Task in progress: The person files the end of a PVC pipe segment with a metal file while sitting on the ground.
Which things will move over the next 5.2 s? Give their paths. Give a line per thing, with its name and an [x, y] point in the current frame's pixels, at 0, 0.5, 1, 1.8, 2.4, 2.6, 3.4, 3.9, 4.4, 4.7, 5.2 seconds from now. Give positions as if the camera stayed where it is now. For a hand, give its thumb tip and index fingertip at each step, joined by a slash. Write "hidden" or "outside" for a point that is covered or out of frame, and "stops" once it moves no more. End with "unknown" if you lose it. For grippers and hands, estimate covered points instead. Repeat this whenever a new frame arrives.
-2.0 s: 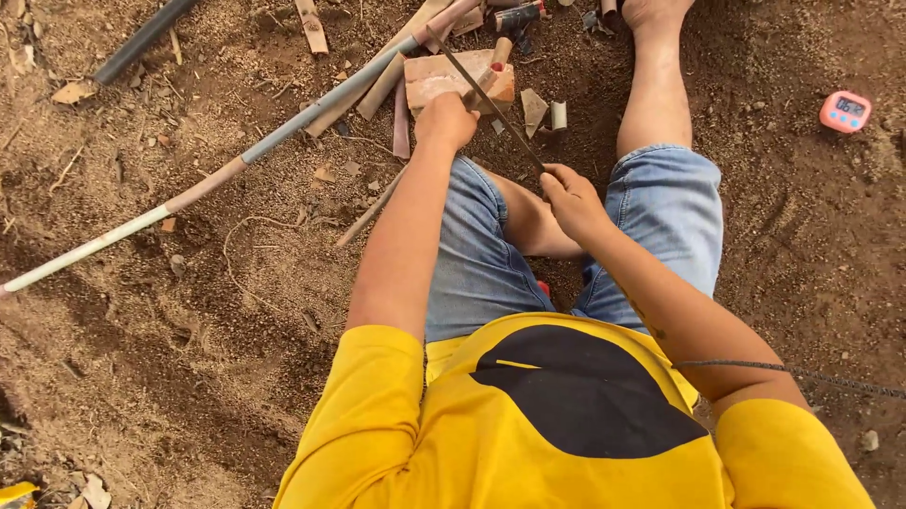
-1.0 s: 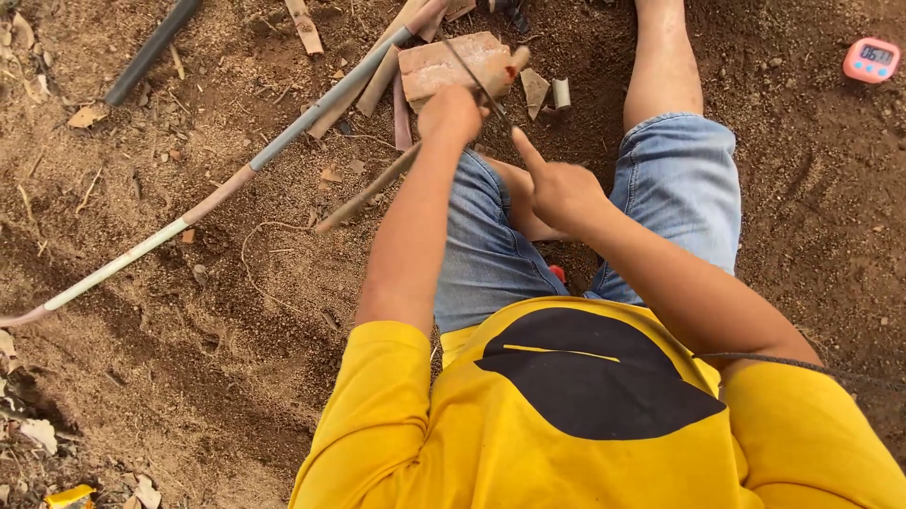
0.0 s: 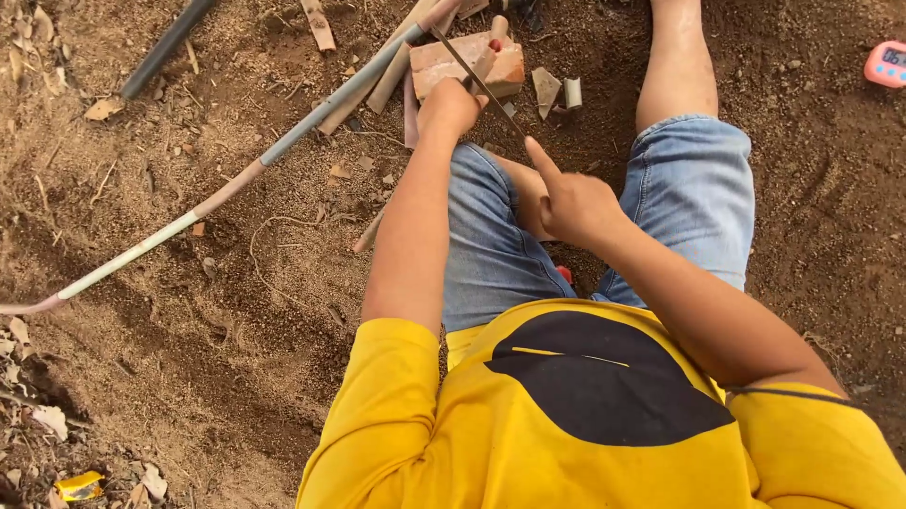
long metal file: [488, 93] [475, 74] [503, 111] [491, 114] [499, 110] [492, 91] [479, 85] [491, 95] [509, 119] [474, 77] [495, 102]
left hand: [481, 101]/[467, 109] [482, 101]/[468, 104] [473, 96]/[468, 109] [463, 107]/[455, 110] [467, 101]/[455, 105] [482, 106]/[466, 110] [475, 106]/[459, 107] stops
right hand: [549, 203]/[537, 140] [536, 170]/[519, 109] [570, 221]/[558, 159] [553, 219]/[541, 160] [561, 222]/[548, 163] [537, 185]/[525, 124] [532, 183]/[520, 124] [554, 199]/[538, 138] [571, 227]/[557, 167] [535, 180]/[520, 122] [561, 211]/[547, 153]

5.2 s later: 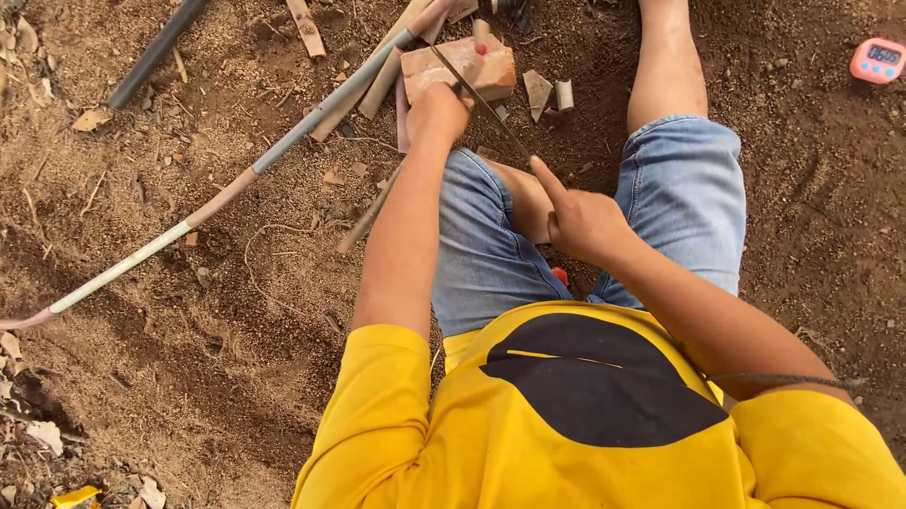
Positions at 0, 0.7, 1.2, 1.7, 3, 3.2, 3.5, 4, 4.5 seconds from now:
long metal file: [488, 107] [489, 107] [495, 114] [476, 83] [515, 118] [487, 108] [488, 109] [482, 94] [485, 100]
right hand: [556, 215]/[541, 157] [556, 213]/[539, 156] [562, 223]/[543, 166] [529, 176]/[512, 117] [568, 197]/[559, 164] [544, 190]/[536, 150] [545, 200]/[533, 155] [525, 176]/[512, 125] [540, 198]/[526, 141]

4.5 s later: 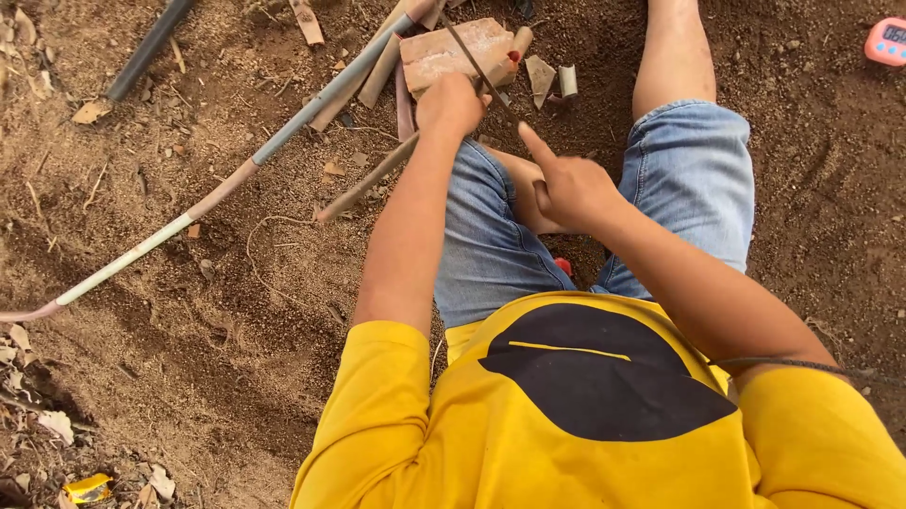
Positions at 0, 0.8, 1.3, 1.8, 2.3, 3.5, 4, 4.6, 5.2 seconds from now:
long metal file: [487, 82] [480, 80] [514, 132] [483, 82] [476, 76] [543, 86] [508, 76] [508, 74] [500, 82]
brownish PVC pipe segment with red spot: [429, 129] [419, 129] [425, 129] [423, 125] [419, 128] [425, 124] [439, 116] stops
left hand: [480, 97]/[464, 103] [477, 99]/[458, 102] [478, 96]/[462, 99] [475, 98]/[461, 100] [469, 98]/[453, 97] [471, 85]/[458, 89] [480, 73]/[473, 71] [476, 68]/[491, 87] [474, 67]/[487, 87]
right hand: [544, 185]/[530, 126] [534, 181]/[520, 118] [563, 241]/[557, 182] [537, 187]/[524, 124] [530, 174]/[515, 111] [576, 193]/[578, 130] [560, 175]/[551, 119] [566, 173]/[555, 120] [564, 180]/[549, 132]

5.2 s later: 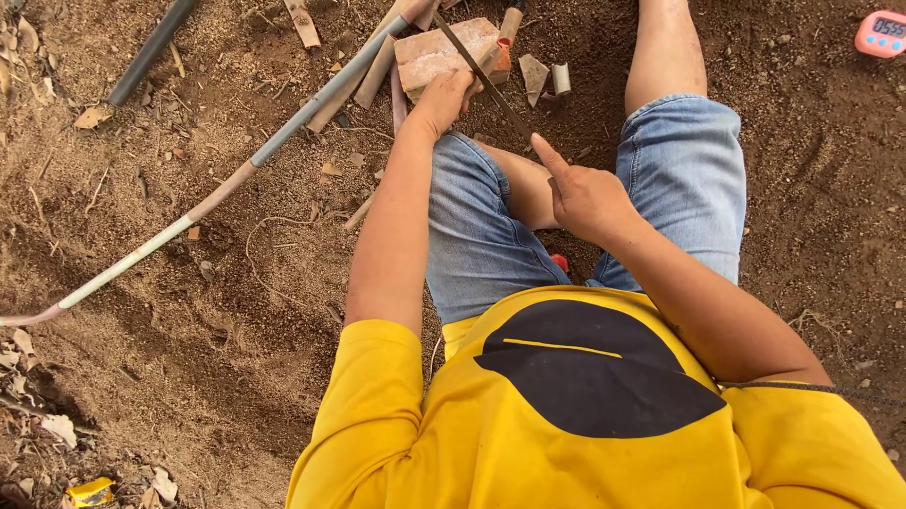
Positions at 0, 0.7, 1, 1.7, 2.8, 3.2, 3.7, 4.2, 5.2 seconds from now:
long metal file: [491, 88] [487, 82] [488, 83] [484, 96] [480, 90] [476, 83] [496, 115] [479, 80] [514, 129]
brownish PVC pipe segment with red spot: [435, 123] [428, 126] [428, 124] [419, 135] [414, 135] [410, 138] [419, 140] [425, 135] [411, 140]
left hand: [466, 74]/[480, 93] [484, 96]/[469, 102] [478, 91]/[465, 96] [468, 93]/[456, 98] [467, 97]/[454, 101] [472, 108]/[459, 112] [477, 110]/[465, 115] [479, 108]/[462, 111] [475, 97]/[468, 97]
right hand: [557, 183]/[542, 135] [546, 170]/[528, 118] [548, 180]/[530, 127] [554, 193]/[533, 140] [552, 189]/[530, 138] [529, 171]/[516, 119] [553, 217]/[538, 158] [530, 177]/[517, 116] [565, 214]/[553, 152]

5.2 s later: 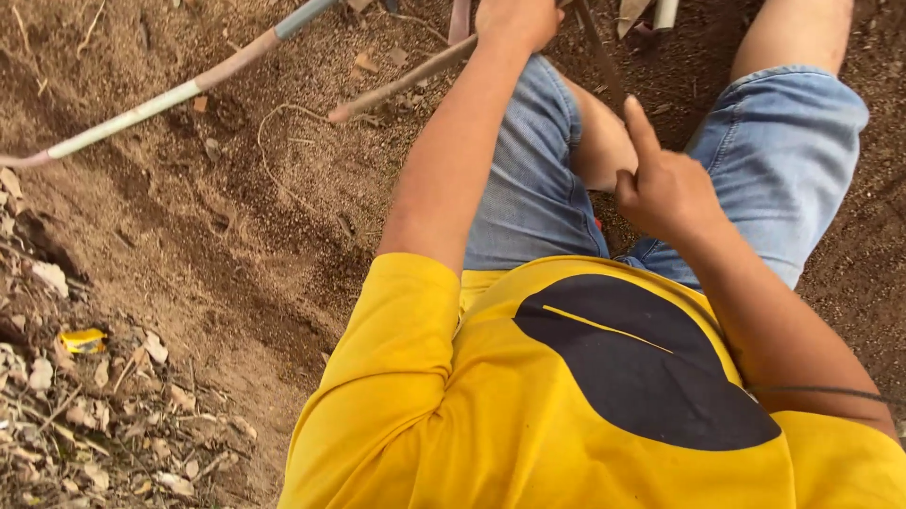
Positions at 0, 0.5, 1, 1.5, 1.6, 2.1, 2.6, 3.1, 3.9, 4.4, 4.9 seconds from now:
long metal file: [602, 59] [616, 58] [601, 23] [579, 17] [571, 0] [571, 34] [570, 7] outside outside [591, 51] [579, 41]
right hand: [630, 175]/[641, 98] [638, 178]/[650, 103] [621, 132]/[631, 51] [606, 149]/[613, 70] [597, 132]/[606, 56] [606, 179]/[608, 107] [605, 149]/[607, 74] [596, 136]/[603, 61] [596, 129]/[600, 53] [632, 195]/[633, 123] [614, 187]/[616, 112]

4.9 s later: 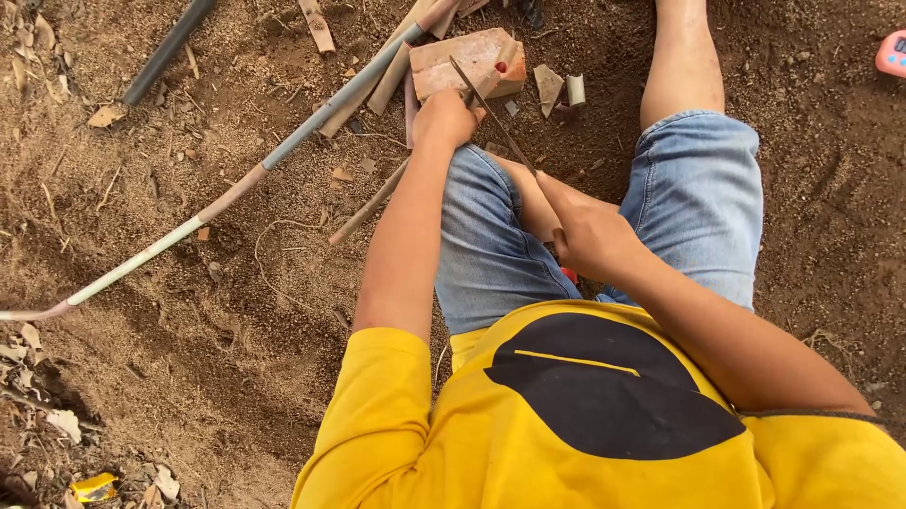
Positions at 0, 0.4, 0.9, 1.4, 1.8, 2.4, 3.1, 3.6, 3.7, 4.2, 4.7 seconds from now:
long metal file: [501, 127] [482, 99] [514, 142] [491, 119] [491, 106] [513, 139] [509, 132] [498, 106] [497, 110] [498, 118] [518, 147]
right hand: [562, 236]/[546, 175] [543, 199]/[529, 139] [579, 248]/[568, 193] [554, 225]/[536, 161] [548, 216]/[536, 153] [576, 243]/[559, 183] [570, 238]/[553, 178] [554, 211]/[541, 148] [554, 221]/[542, 157] [558, 229]/[546, 164] [578, 255]/[570, 210]

